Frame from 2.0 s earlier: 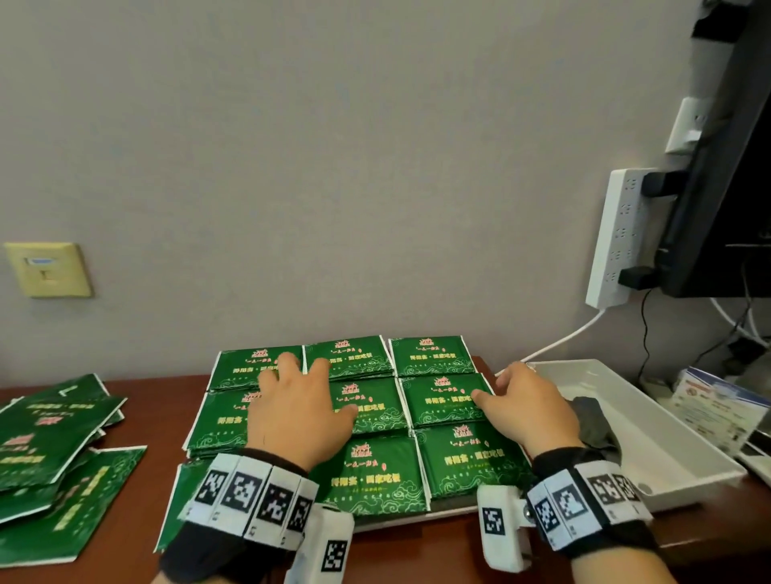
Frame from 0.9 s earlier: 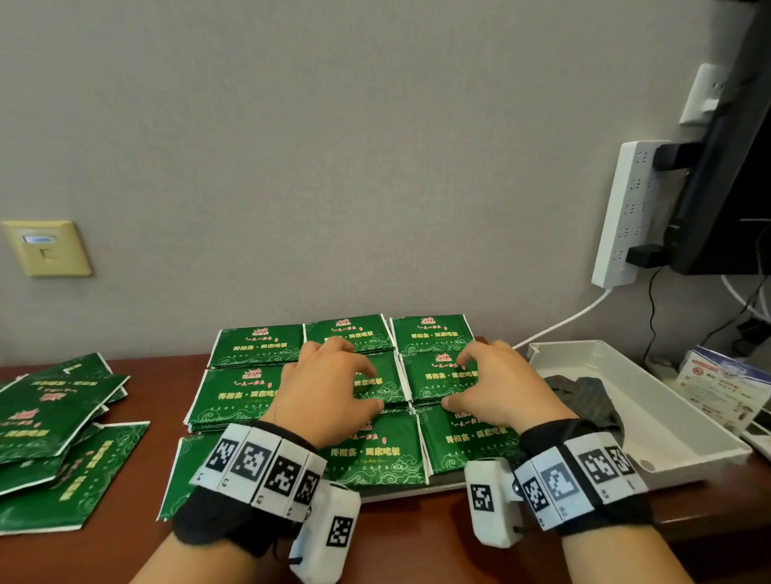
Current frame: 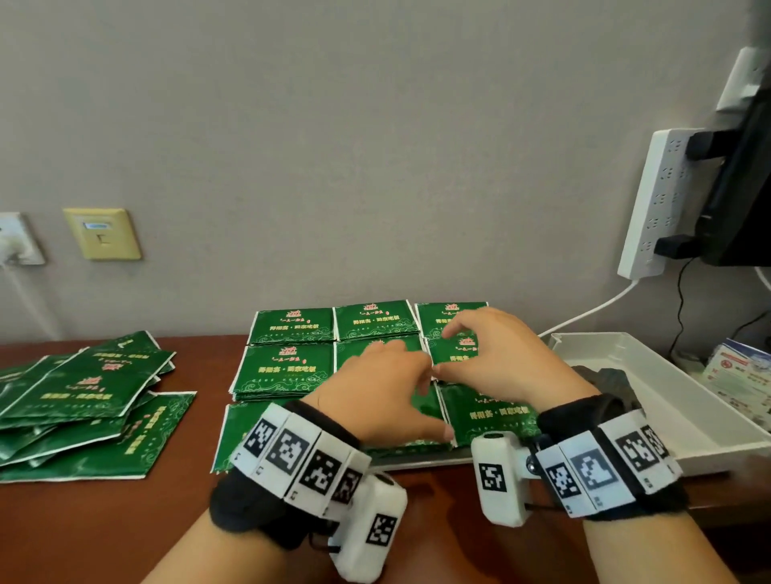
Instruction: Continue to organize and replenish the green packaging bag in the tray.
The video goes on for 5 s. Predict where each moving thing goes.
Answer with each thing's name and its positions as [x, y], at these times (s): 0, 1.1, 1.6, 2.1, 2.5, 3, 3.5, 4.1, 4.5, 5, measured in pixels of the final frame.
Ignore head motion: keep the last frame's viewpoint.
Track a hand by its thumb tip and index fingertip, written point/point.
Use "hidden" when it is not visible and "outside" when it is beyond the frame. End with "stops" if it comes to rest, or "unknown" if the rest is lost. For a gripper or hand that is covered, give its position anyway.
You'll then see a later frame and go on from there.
green packaging bag: hidden hidden hidden [27, 499] outside outside outside outside outside outside
bunch of green packaging bags: [90, 407] [79, 407] [75, 413] [13, 531] outside outside outside outside outside outside
left hand: [454, 434]/[425, 394] [16, 407]/[20, 377] [40, 440]/[50, 394] outside/[5, 485] outside outside outside outside outside outside
right hand: [429, 368]/[439, 332] [56, 375]/[102, 349] [41, 395]/[110, 358] outside/[96, 429] outside outside outside outside outside [301, 549]/[344, 530]

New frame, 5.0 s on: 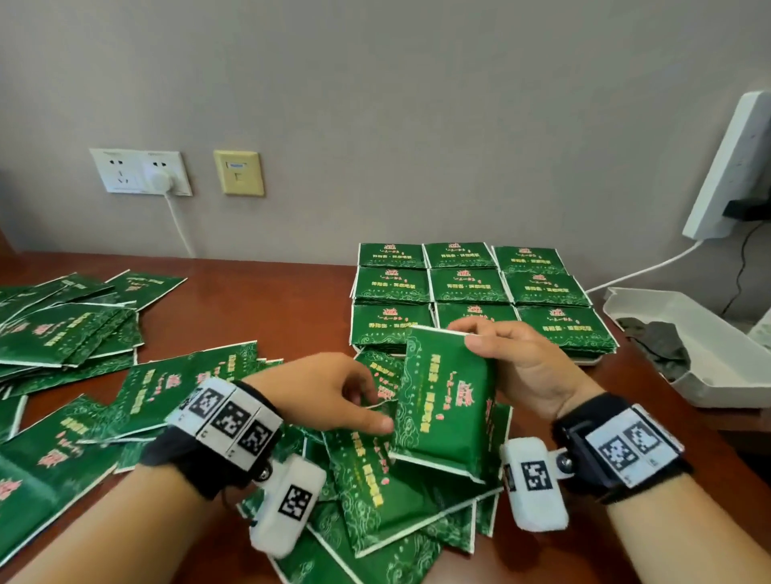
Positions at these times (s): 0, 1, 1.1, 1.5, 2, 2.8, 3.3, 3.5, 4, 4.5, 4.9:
green packaging bag: [443, 403] [443, 371] [446, 366] [452, 350] [488, 316] [479, 321] [473, 327] [472, 328] [474, 325] stops
green packaging bag: [392, 488] [371, 391] [373, 401] [376, 377] [374, 314] [391, 318] stops
left hand: [399, 427]/[382, 405] [338, 385]/[367, 348] [345, 389]/[367, 363] [369, 370]/[360, 361] [345, 310]/[363, 297] [394, 340]/[378, 310] [386, 349]/[368, 314] [384, 344]/[371, 311] [388, 345]/[377, 315] [385, 347]/[373, 314] [390, 339]/[369, 308]
right hand: [467, 350]/[473, 364] [463, 361]/[458, 330] [467, 356]/[463, 328] [472, 343]/[472, 319] [519, 317]/[520, 306] [491, 303]/[501, 292] [462, 353]/[486, 308] [469, 348]/[482, 311] [466, 347]/[480, 311] [470, 348]/[480, 309] [464, 345]/[477, 310]

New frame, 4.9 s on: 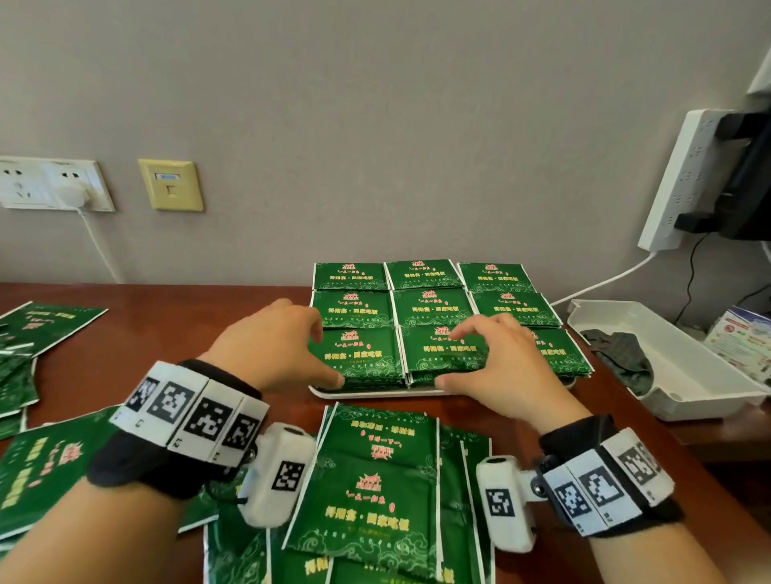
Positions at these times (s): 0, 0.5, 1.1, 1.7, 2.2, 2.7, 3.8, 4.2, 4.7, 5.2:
green packaging bag: [373, 482] [377, 490] [329, 464] [350, 452] [309, 390] [310, 372] [338, 262] [344, 272] [354, 271] [359, 272]
green packaging bag: hidden [456, 513] [445, 525] [500, 421] [404, 474] [395, 522] [427, 260] [427, 275] [416, 271] [416, 272]
left hand: [349, 380]/[324, 343] [366, 513]/[359, 423] [287, 448]/[325, 415] [329, 453]/[335, 443] [278, 353]/[282, 359] [285, 382]/[275, 329] [319, 260]/[321, 241] [331, 267]/[322, 248] [359, 286]/[343, 252] [361, 286]/[350, 259]
right hand: [434, 381]/[446, 339] [444, 506]/[440, 436] [444, 461]/[452, 434] [547, 362]/[542, 352] [462, 460]/[447, 462] [384, 551]/[326, 440] [444, 254]/[457, 252] [437, 260]/[452, 243] [421, 289]/[400, 259] [424, 286]/[404, 262]

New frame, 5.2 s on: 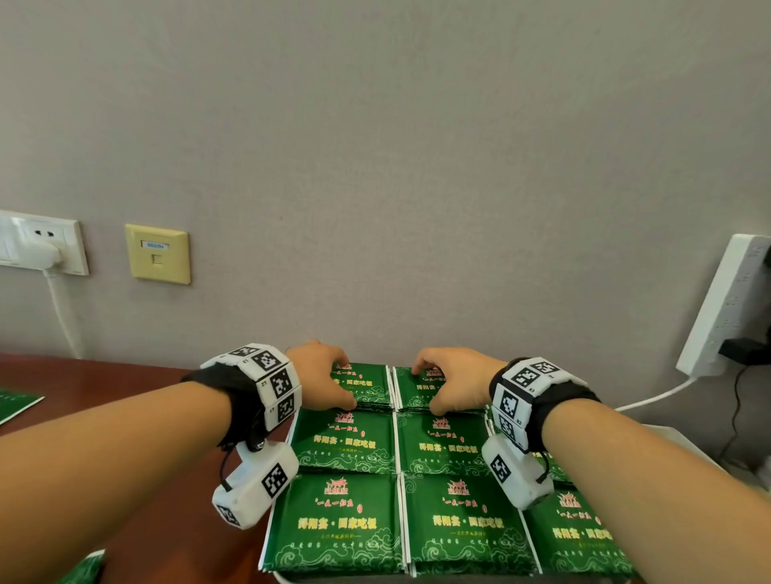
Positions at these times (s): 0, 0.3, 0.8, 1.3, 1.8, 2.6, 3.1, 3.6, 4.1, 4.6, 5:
green packaging bag: outside outside outside outside outside outside [317, 582] outside outside [293, 519] [352, 392]
green packaging bag: outside outside outside outside outside outside outside outside outside outside [497, 448]
left hand: [358, 401]/[348, 361] [351, 402]/[349, 367] [361, 395]/[348, 366] [347, 375]/[329, 359] outside outside outside outside outside outside/[270, 566] [333, 416]/[355, 388]
right hand: [435, 410]/[412, 373] [433, 412]/[412, 377] [432, 413]/[415, 374] [431, 394]/[420, 368] outside outside outside outside outside outside [512, 410]/[509, 402]

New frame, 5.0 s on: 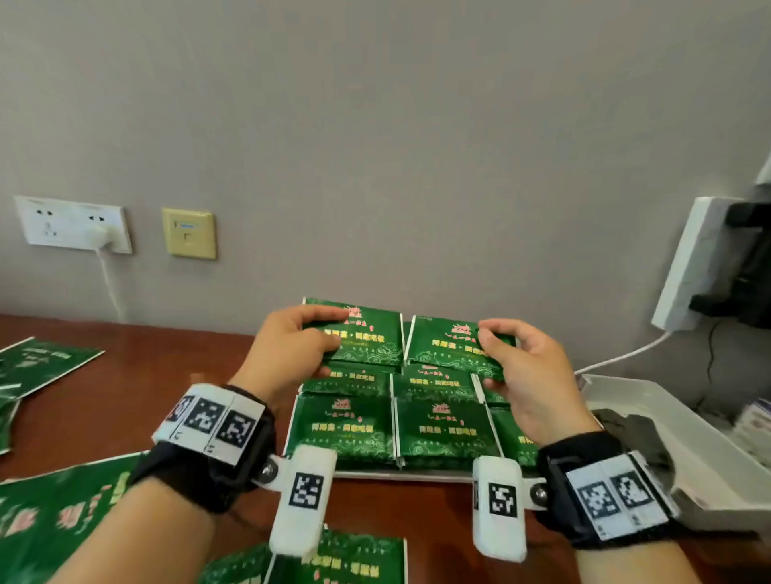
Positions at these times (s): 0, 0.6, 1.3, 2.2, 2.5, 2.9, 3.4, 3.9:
green packaging bag: [354, 334] [346, 365] [353, 371] [354, 369] [356, 368] [348, 365] stops
green packaging bag: [455, 346] [435, 362] [427, 368] [423, 371] [424, 370] [421, 369] [421, 369] [425, 392]
left hand: [336, 338]/[353, 317] [336, 360]/[339, 342] [352, 382]/[337, 350] [354, 378]/[341, 348] [355, 377]/[343, 345] [373, 449]/[366, 401] [355, 462]/[363, 415] [369, 469]/[348, 459]
right hand: [478, 333]/[474, 326] [448, 366]/[448, 340] [428, 376]/[440, 354] [422, 390]/[428, 371] [421, 389]/[429, 370] [414, 380]/[421, 361] [409, 387]/[414, 368] [368, 450]/[377, 430]

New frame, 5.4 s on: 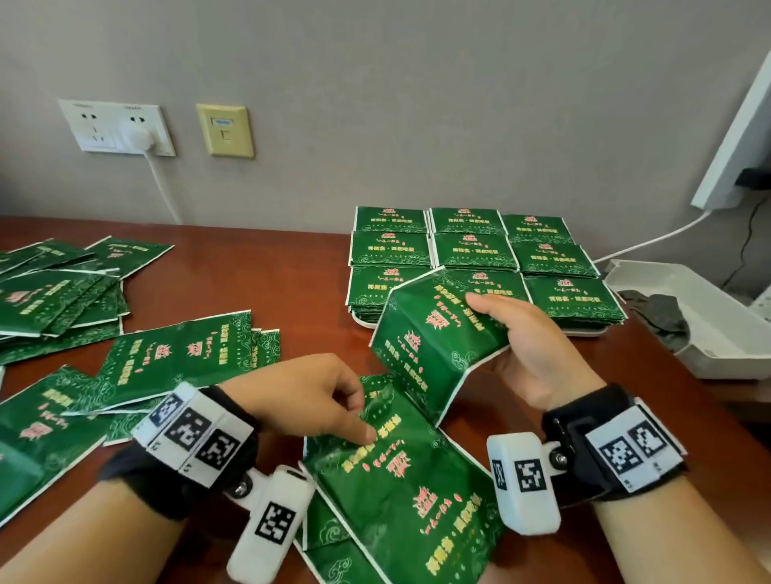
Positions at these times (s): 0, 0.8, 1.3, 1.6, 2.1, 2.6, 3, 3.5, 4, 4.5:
green packaging bag: [436, 337] [432, 403] [436, 410] [435, 413] [426, 365] [521, 274] [529, 305] [517, 309] [508, 311] [503, 313]
green packaging bag: [404, 488] [328, 412] [329, 421] [327, 416] [345, 342] [431, 222] [536, 211] [539, 224] stops
left hand: [380, 437]/[347, 427] [331, 392]/[351, 346] [345, 419]/[355, 361] [339, 408]/[336, 383] [316, 311]/[327, 279] [404, 212]/[421, 192] [518, 206]/[527, 192] [523, 217]/[531, 208] [528, 210]/[531, 186] [525, 220]/[527, 199]
right hand: [468, 298]/[451, 301] [435, 407]/[430, 364] [425, 426]/[425, 341] [429, 429]/[442, 378] [441, 324]/[446, 304] [581, 266]/[589, 246] [610, 291]/[625, 275] [583, 306]/[614, 289] [576, 314]/[605, 292] [569, 316]/[597, 291]

